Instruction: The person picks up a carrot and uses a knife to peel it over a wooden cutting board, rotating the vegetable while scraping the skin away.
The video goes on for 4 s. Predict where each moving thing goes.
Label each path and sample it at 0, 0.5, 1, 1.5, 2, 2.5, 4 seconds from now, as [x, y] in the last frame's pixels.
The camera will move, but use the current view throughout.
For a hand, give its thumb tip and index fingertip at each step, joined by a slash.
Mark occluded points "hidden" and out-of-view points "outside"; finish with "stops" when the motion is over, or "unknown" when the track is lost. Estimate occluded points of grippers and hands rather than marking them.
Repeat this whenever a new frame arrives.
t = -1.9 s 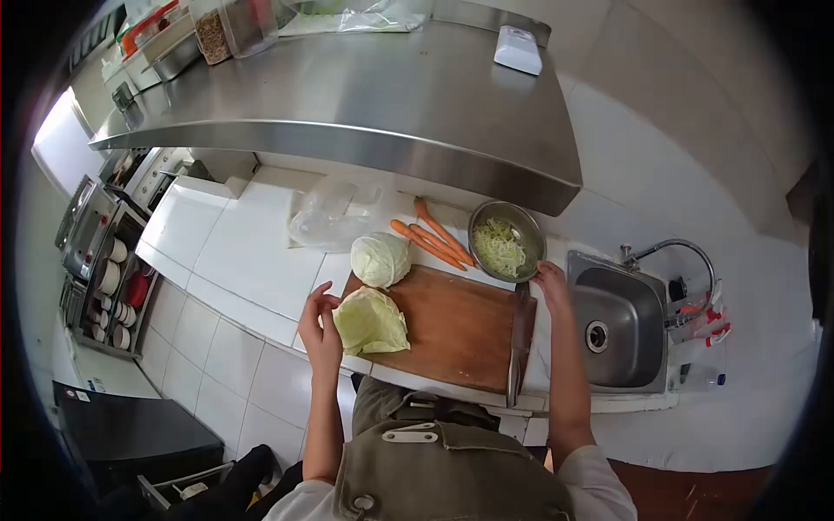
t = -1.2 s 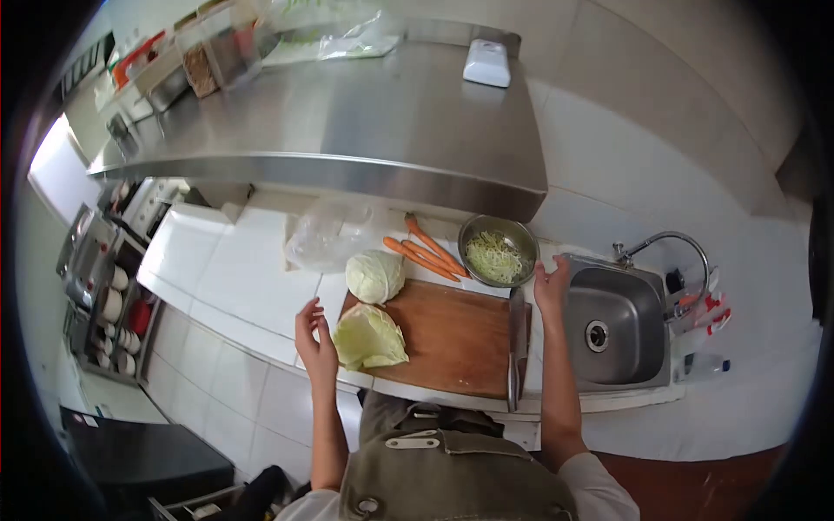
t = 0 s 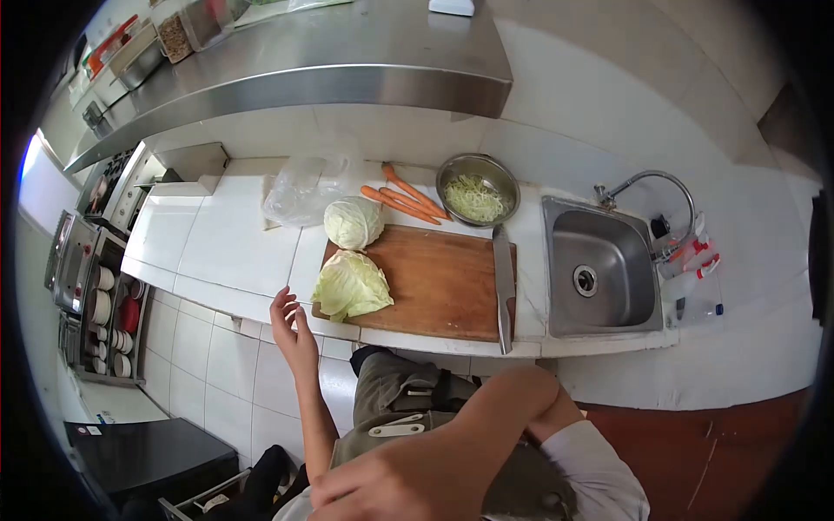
long orange carrot: [413, 191] [413, 191] [413, 191] [405, 185] [404, 187] [399, 187] [417, 288]
left hand: [298, 309]/[288, 290] [309, 305]/[297, 284] [286, 293]/[279, 276] [278, 262]/[276, 248] [71, 409]/[36, 269] [173, 473]/[202, 488] [437, 259]/[436, 248]
right hand: outside [317, 493]/[305, 495] [423, 232]/[422, 219] [417, 197]/[420, 188] [418, 196]/[422, 189] [415, 200]/[417, 191] [481, 303]/[505, 290]

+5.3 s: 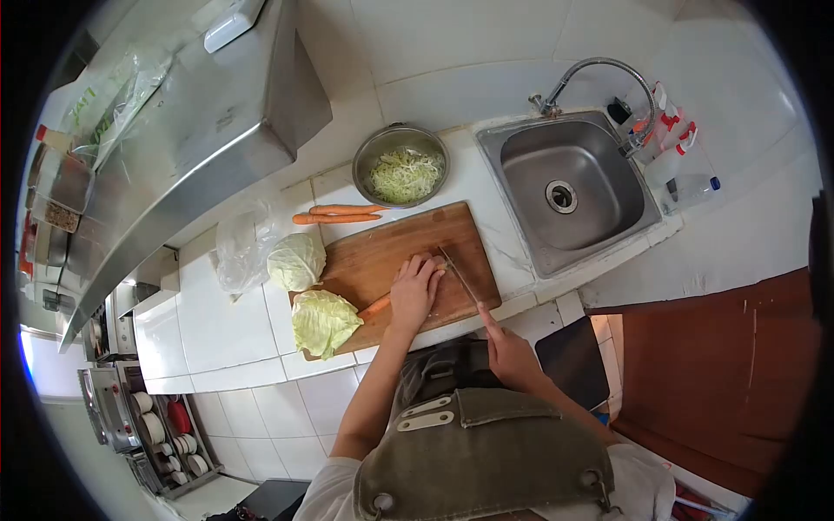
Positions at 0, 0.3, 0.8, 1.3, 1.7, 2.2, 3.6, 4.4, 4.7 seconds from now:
long orange carrot: [388, 300] [387, 299] [388, 298] [402, 283] [402, 283] [402, 283] [392, 291] [405, 286] [415, 280]
large steel kitchen knife: [469, 289] [466, 288] [471, 272] [538, 273] [557, 276] [546, 299] [485, 283] [448, 318] [452, 309]
small carrot stem end: hidden hidden [453, 261] [482, 281] hidden hidden hidden hidden hidden
left hand: [441, 273]/[437, 262] [441, 272]/[438, 261] [444, 277]/[439, 262] [482, 283]/[479, 274] [427, 332]/[434, 331] [415, 316]/[416, 314] [418, 331]/[398, 330] [404, 324]/[412, 312] [408, 319]/[415, 311]
right hand: [488, 342]/[484, 303] [485, 339]/[481, 297] [479, 310]/[484, 275] [535, 309]/[535, 291] [557, 309]/[552, 299] [551, 334]/[544, 329] [511, 328]/[508, 304] [482, 345]/[471, 322] [478, 339]/[470, 321]

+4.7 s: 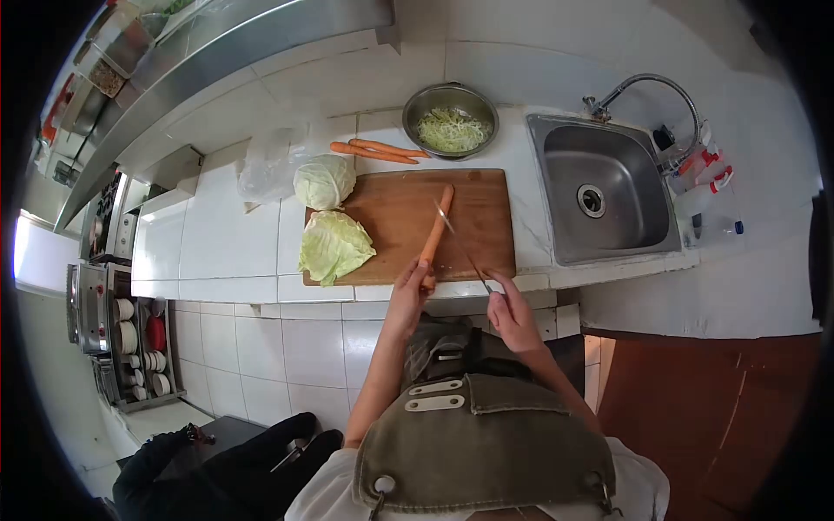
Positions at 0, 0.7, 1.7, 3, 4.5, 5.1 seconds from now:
long orange carrot: [435, 234] [441, 240] [451, 245] [459, 240] [440, 246] [437, 251]
large steel kitchen knife: [470, 259] [472, 266] [428, 293] [428, 288] [426, 273] [429, 273]
left hand: [423, 262]/[430, 257] [427, 262]/[437, 258] [432, 252]/[455, 259] [435, 258]/[452, 243] [424, 270]/[431, 250] [420, 272]/[429, 254]
right hand: [490, 295]/[485, 277] [492, 299]/[492, 284] [461, 316]/[460, 272] [469, 312]/[468, 268] [460, 300]/[461, 259] [462, 299]/[460, 261]

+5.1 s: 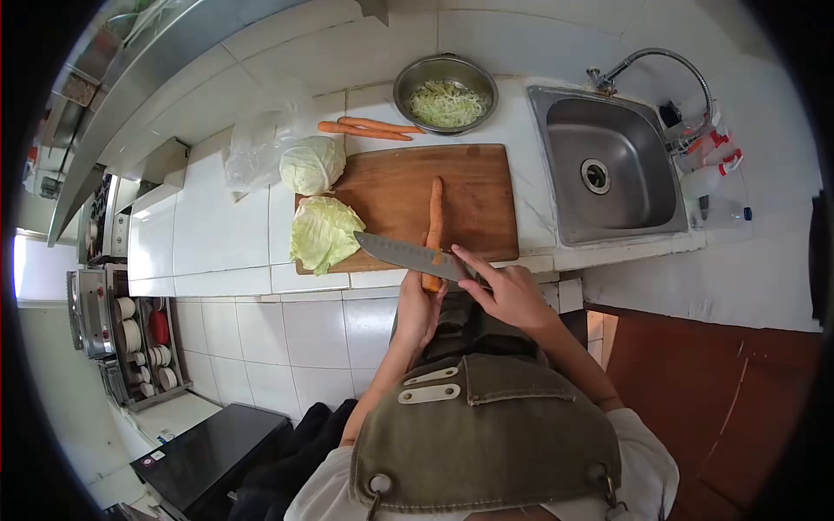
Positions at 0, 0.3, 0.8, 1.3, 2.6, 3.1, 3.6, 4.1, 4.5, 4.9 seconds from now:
long orange carrot: [435, 232] [436, 231] [439, 233] [435, 233] [429, 231] [428, 232] [422, 238] [419, 242] stops
large steel kitchen knife: [426, 260] [428, 261] [431, 251] [431, 251] [430, 242] [429, 245] [424, 234] [424, 226] [424, 206] [427, 194]
left hand: [417, 259]/[426, 238] [418, 258]/[426, 240] [417, 261]/[436, 262] [412, 258]/[433, 252] [405, 259]/[423, 248] [402, 260]/[418, 247] [398, 261]/[414, 244] [394, 264]/[412, 247] [392, 267]/[409, 249] [392, 271]/[409, 253]
right hand: [462, 287]/[459, 246] [463, 286]/[460, 246] [467, 277]/[466, 236] [470, 279]/[463, 246] [466, 267]/[462, 232] [464, 267]/[459, 236] [459, 252]/[456, 225] [453, 248]/[449, 220] [447, 226]/[446, 199] [444, 210]/[445, 188]

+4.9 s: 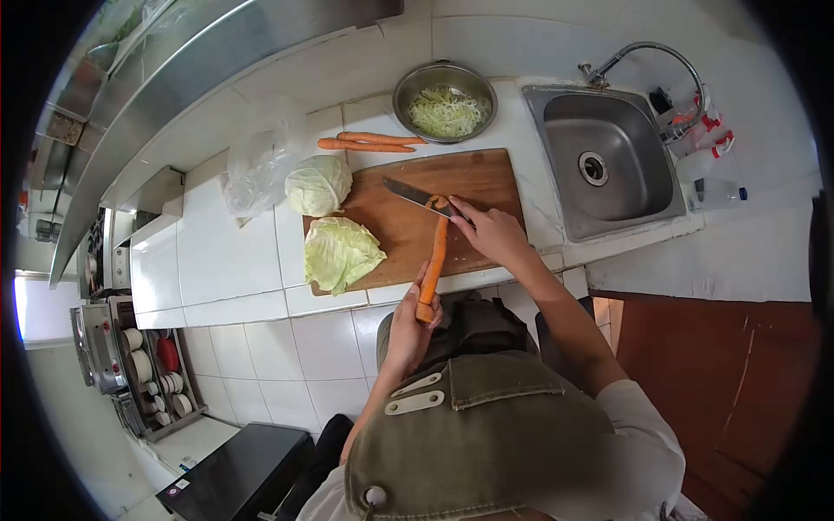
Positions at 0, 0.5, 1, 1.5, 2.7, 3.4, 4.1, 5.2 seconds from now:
long orange carrot: [437, 259] [426, 257] [423, 257] [426, 255] [410, 219] [421, 217] [428, 214] [429, 212]
large steel kitchen knife: [438, 206] [415, 243] [412, 241] [417, 220] [461, 195] [390, 267] [389, 270] [391, 280]
left hand: [414, 286]/[427, 266] [406, 281]/[421, 262] [400, 281]/[417, 264] [405, 282]/[418, 262] [393, 242]/[408, 234] [404, 237]/[421, 229] [406, 246]/[419, 233] [405, 248]/[421, 234]
right hand: [456, 221]/[455, 198] [448, 264]/[442, 237] [439, 258]/[439, 234] [439, 237]/[440, 214] [477, 217]/[472, 211] [433, 289]/[427, 239] [433, 288]/[428, 237] [438, 296]/[432, 246]

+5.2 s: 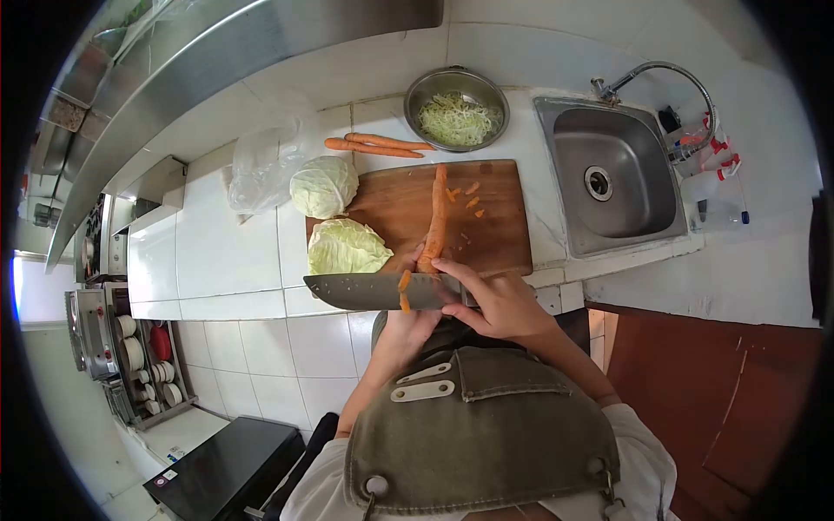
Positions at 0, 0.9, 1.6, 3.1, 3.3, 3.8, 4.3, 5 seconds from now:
large steel kitchen knife: [396, 292] [399, 301] [395, 288] [401, 272] [407, 255] [412, 261] [416, 263] [419, 238]
left hand: [412, 259]/[428, 245] [416, 260]/[440, 249] [413, 266]/[431, 252] [406, 261]/[430, 245] [414, 267]/[438, 253] [415, 271]/[439, 265] [418, 266]/[436, 263] [428, 269]/[444, 262]
right hand: [443, 310]/[439, 260] [452, 320]/[443, 263] [446, 311]/[442, 260] [446, 297]/[446, 246] [450, 287]/[451, 238] [457, 288]/[459, 233] [463, 291]/[461, 234] [463, 267]/[463, 216]

